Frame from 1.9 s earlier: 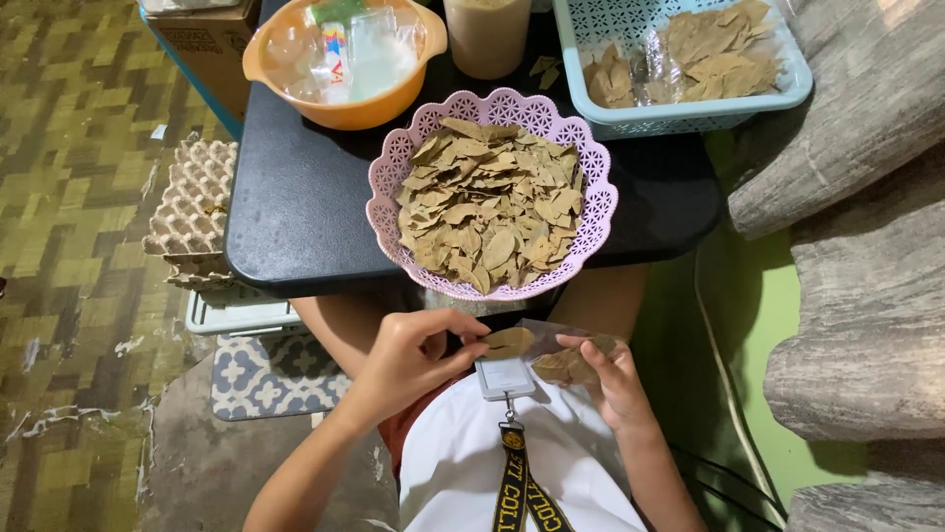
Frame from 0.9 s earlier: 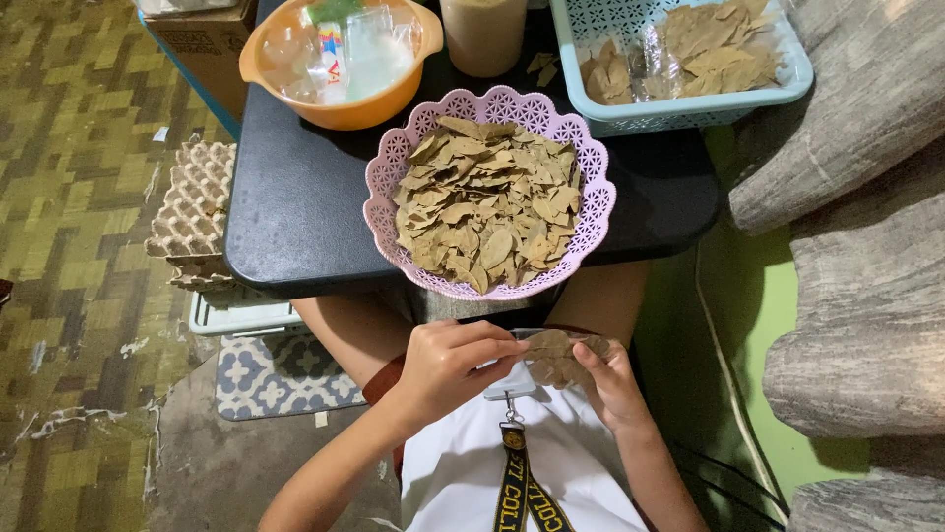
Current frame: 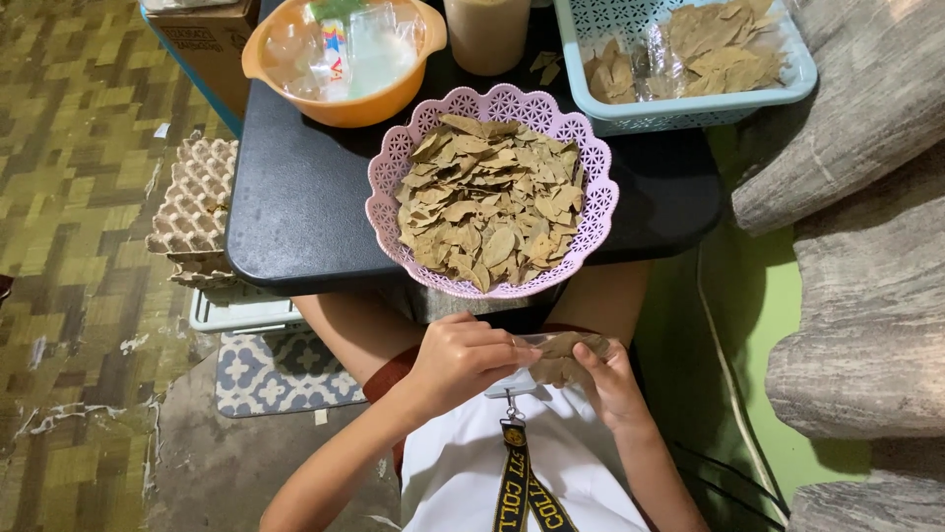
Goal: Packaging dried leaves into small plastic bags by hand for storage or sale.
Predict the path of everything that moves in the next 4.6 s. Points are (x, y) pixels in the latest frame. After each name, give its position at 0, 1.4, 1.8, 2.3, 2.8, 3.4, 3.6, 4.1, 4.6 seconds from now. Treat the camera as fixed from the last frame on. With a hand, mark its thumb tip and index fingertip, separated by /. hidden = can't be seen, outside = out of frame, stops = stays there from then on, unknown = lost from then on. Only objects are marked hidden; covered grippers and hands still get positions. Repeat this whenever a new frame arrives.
left hand: (527, 352)/(524, 362) (442, 299)/(436, 304) (396, 216)/(387, 216) (405, 214)/(388, 198) (412, 229)/(414, 213) (462, 185)/(469, 163) (474, 237)/(475, 214) (480, 232)/(487, 209) (490, 220)/(481, 199)
right hand: (566, 341)/(568, 364) (597, 336)/(582, 340) (591, 338)/(574, 327) (588, 339)/(573, 328) (587, 339)/(572, 341) (591, 336)/(575, 334) (587, 337)/(569, 335) stops

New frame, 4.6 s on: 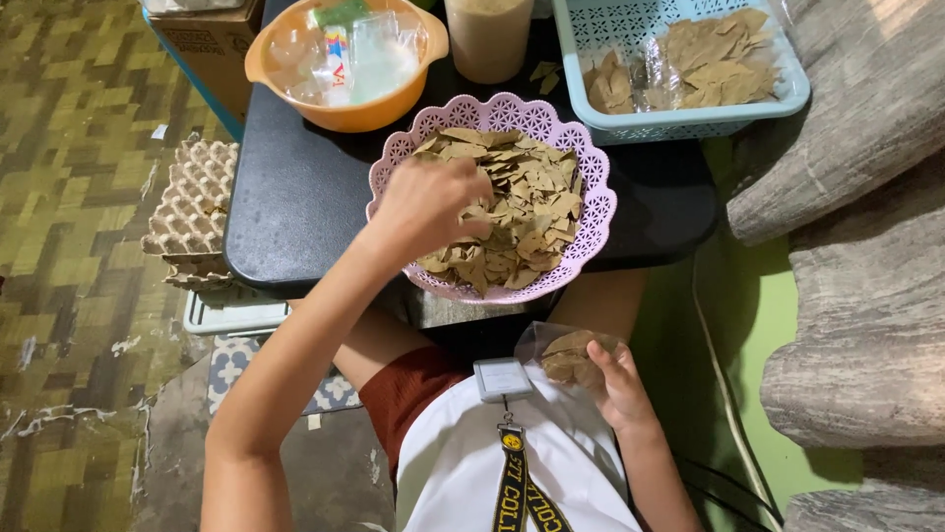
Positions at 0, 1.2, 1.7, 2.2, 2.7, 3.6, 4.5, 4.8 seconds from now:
dried bay leaf: hidden (494, 234) (511, 340) (544, 357) hidden hidden hidden hidden
left hand: (491, 223)/(483, 201) (468, 227)/(461, 223) (491, 340)/(483, 339) (516, 346)/(511, 353) (513, 353)/(518, 350) (464, 315)/(471, 307) (428, 199)/(424, 197) (455, 208)/(437, 185)
right hand: (586, 338)/(569, 343) (586, 342)/(572, 337) (606, 348)/(590, 362) (593, 346)/(579, 364) (591, 343)/(584, 365) (591, 335)/(592, 368) stops

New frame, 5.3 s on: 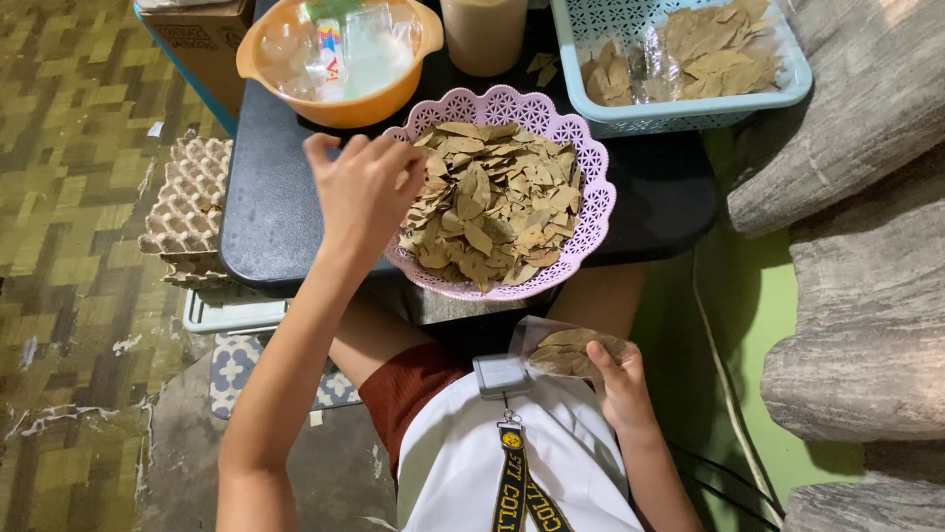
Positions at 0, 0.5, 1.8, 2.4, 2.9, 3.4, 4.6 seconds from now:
dried bay leaf: hidden (498, 323) (533, 348) hidden hidden hidden hidden
left hand: (422, 156)/(415, 158) (477, 329)/(475, 324) (508, 346)/(507, 344) (529, 347)/(528, 341) (507, 359)/(523, 345) (458, 230)/(469, 226) (483, 314)/(486, 305)
right hand: (580, 331)/(588, 363) (583, 332)/(584, 362) (569, 333)/(593, 372) (567, 348)/(561, 365) (589, 328)/(580, 344) (594, 318)/(583, 345) (601, 320)/(592, 343)

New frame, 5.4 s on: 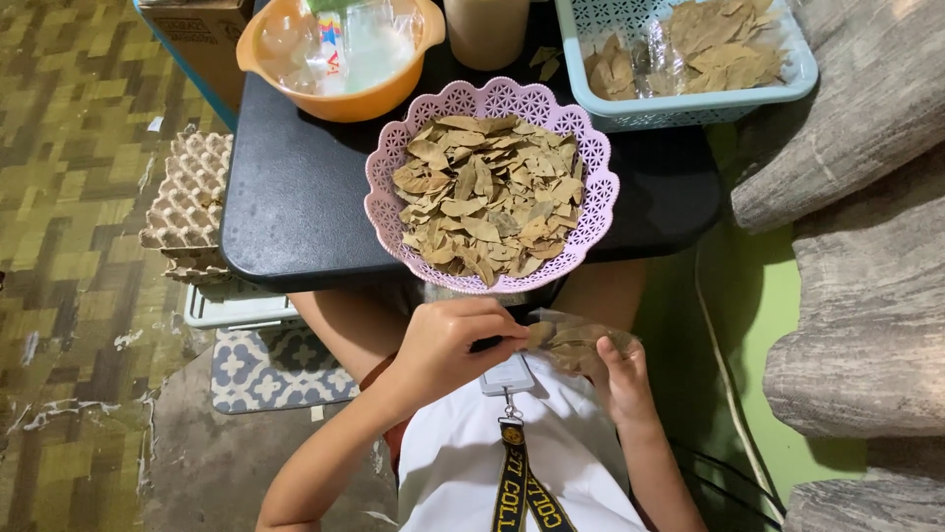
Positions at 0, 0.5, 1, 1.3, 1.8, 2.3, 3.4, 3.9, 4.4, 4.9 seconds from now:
small clear plastic bag of dried leaves: (580, 343) (582, 343) (585, 343) (595, 347) (647, 184) (633, 60) hidden (610, 74) stops
dried bay leaf: (543, 334) (563, 338) hidden hidden hidden hidden hidden hidden hidden hidden
left hand: (523, 333)/(524, 335) (538, 357)/(541, 347) (558, 389)/(543, 332) (575, 349)/(571, 342) (611, 185)/(614, 176) (613, 36)/(605, 46) (611, 101)/(617, 70) outside (364, 88)/(348, 94) (346, 66)/(348, 72)
right hand: (599, 329)/(588, 346) (596, 327)/(596, 355) (608, 342)/(580, 331) (613, 336)/(600, 367) (704, 338)/(665, 316) (670, 356)/(633, 349) (654, 354)/(625, 352) (615, 373)/(588, 347) (622, 499)/(553, 469) (567, 386)/(546, 361)

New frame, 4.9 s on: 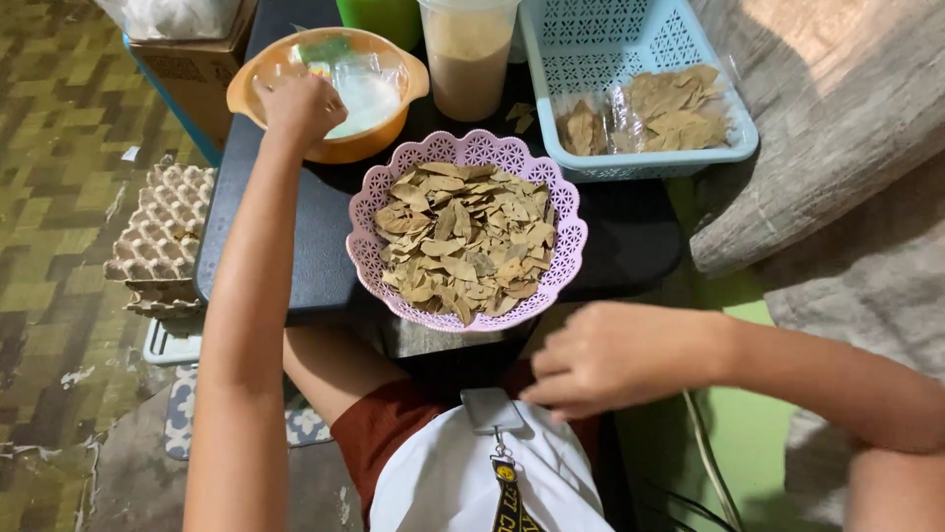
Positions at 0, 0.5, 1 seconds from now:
left hand: (334, 109)/(336, 115) (318, 106)/(316, 102) (316, 92)/(307, 110)
right hand: (546, 418)/(526, 394) (585, 454)/(564, 424) (692, 510)/(660, 454)

